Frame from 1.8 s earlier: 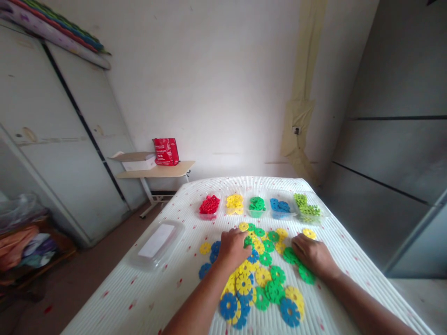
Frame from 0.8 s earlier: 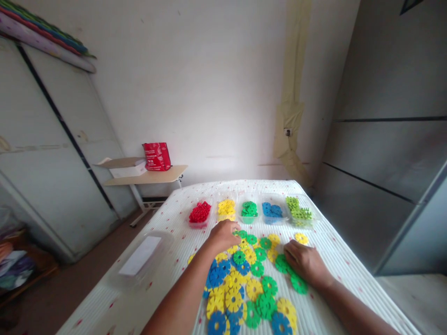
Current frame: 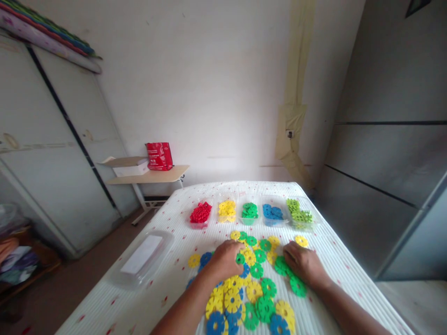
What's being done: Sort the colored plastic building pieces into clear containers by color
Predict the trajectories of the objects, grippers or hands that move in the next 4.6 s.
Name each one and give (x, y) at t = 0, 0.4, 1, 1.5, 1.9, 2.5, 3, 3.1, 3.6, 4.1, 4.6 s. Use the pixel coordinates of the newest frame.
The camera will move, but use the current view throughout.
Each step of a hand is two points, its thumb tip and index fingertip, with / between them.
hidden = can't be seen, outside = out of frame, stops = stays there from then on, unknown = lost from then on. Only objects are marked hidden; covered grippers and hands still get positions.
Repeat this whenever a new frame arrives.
pile of mixed plastic discs: (249, 283) (249, 283) (249, 283) (246, 285) (258, 282) (254, 283) stops
yellow plastic disc: (301, 241) (301, 241) (301, 241) (301, 241) (301, 241) (301, 241) (300, 254) (298, 259) (296, 261) (239, 213) hidden
left hand: (238, 267)/(246, 249) (241, 225)/(243, 211) (214, 233)/(221, 229) (224, 312)/(225, 266) (260, 324)/(259, 276) (203, 249)/(206, 247) (208, 255)/(211, 254) stops
right hand: (285, 251)/(287, 258) (284, 250)/(287, 259) (284, 251)/(287, 259) (283, 251)/(287, 259) (286, 251)/(285, 255) (311, 239)/(302, 233) (300, 256)/(293, 249) (300, 266)/(291, 256) (301, 267)/(294, 263) (238, 217)/(234, 210) (240, 247)/(234, 238)

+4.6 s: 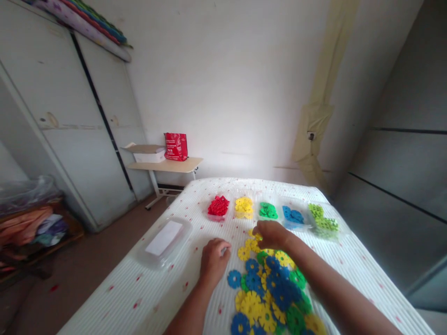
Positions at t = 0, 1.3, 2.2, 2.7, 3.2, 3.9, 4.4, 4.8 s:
pile of mixed plastic discs: (272, 284) (273, 285) (284, 269) stops
blue plastic disc: hidden hidden (251, 278) (246, 274) (238, 268) (240, 260) (251, 276) (252, 276)
left hand: (226, 250)/(232, 249) outside/(258, 278) (246, 259)/(252, 249) (248, 285)/(251, 265) (239, 272)/(245, 261) (238, 264)/(246, 252) (249, 279)/(261, 264) (248, 281)/(261, 265)
right hand: (260, 246)/(253, 235) (303, 325)/(284, 275) (308, 257)/(305, 250) (323, 251)/(319, 249) (323, 252)/(319, 251) stops

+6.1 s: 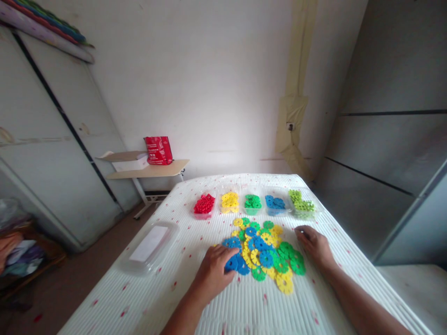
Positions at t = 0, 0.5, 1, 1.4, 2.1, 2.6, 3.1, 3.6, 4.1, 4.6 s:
blue plastic disc: (231, 263) (230, 241) (267, 190) hidden hidden hidden hidden hidden hidden hidden
green plastic disc: hidden (297, 266) (297, 266) (297, 266) (297, 266) (298, 265) (288, 248) (253, 200) hidden hidden
left hand: (228, 269)/(240, 251) (227, 242)/(226, 229) (271, 195)/(270, 187) (261, 211)/(269, 209) (209, 240)/(213, 238) (209, 241)/(213, 239) (209, 241)/(214, 239) (208, 241)/(213, 239) (225, 245)/(227, 239) (229, 249)/(227, 242)
right hand: (298, 231)/(295, 233) (297, 232)/(294, 234) (297, 231)/(292, 234) (297, 232)/(293, 236) (290, 244)/(285, 239) (300, 272)/(294, 266) (293, 252)/(288, 246) (256, 202)/(255, 194) (294, 233)/(293, 237) (290, 235)/(290, 239)

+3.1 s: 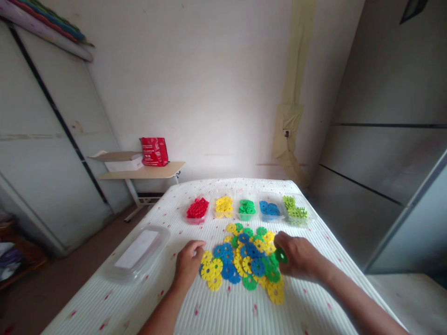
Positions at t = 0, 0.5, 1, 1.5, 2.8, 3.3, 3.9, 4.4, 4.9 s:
green plastic disc: (281, 256) (247, 206) hidden hidden hidden hidden hidden hidden hidden
blue plastic disc: (219, 252) (219, 252) (219, 252) (220, 253) (238, 214) hidden hidden hidden hidden
green plastic disc: hidden (290, 268) (290, 268) (290, 268) (290, 268) (290, 268) (290, 268) (289, 264) (280, 259)
left hand: (201, 247)/(205, 245) (200, 248)/(205, 246) (217, 253)/(219, 245) (221, 256)/(219, 249) (238, 220)/(240, 207) (251, 212)/(253, 198) (200, 251)/(206, 239) stops
right hand: (285, 261)/(281, 254) (249, 208)/(249, 199) (287, 241)/(286, 245) (283, 243)/(283, 247) (283, 242)/(282, 248) (284, 242)/(283, 248) (286, 253)/(285, 253) (289, 274)/(288, 262) (284, 266)/(273, 252)

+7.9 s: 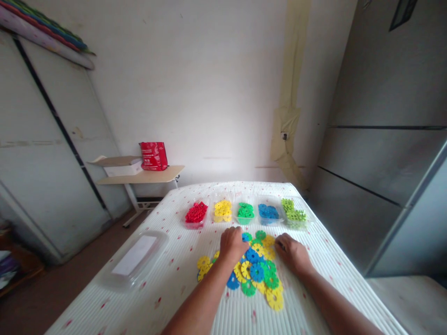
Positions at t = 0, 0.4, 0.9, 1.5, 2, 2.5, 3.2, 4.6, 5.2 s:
blue plastic disc: (247, 237) (261, 209) hidden hidden hidden hidden hidden hidden hidden
left hand: (243, 242)/(242, 236) (262, 211)/(259, 203) (241, 220)/(245, 217) (203, 254)/(209, 250) (202, 254)/(209, 251) (202, 254)/(209, 251) (201, 256)/(210, 253) stops
right hand: (278, 243)/(276, 248) (279, 243)/(277, 248) (279, 243)/(276, 247) (278, 244)/(276, 247) (267, 257)/(268, 248) (266, 254)/(257, 242) (262, 257)/(258, 252) (267, 253)/(258, 242) (277, 262)/(269, 251)

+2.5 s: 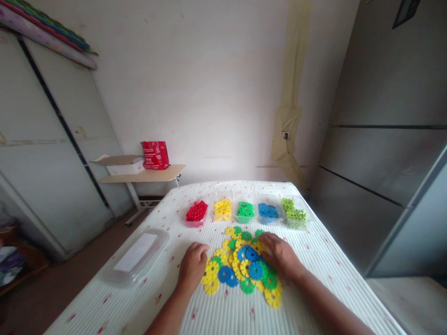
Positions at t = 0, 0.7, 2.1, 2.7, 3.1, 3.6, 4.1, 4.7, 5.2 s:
yellow plastic disc: (263, 248) (259, 249) (261, 246) (273, 256) (268, 252) (274, 252) (264, 242) (218, 208) hidden
right hand: (265, 253)/(256, 241) (261, 256)/(257, 251) (266, 252)/(257, 241) (276, 261)/(268, 250) (273, 253)/(268, 249) (275, 259)/(271, 248) (266, 246)/(263, 241) (227, 212)/(228, 203) (285, 248)/(285, 253)

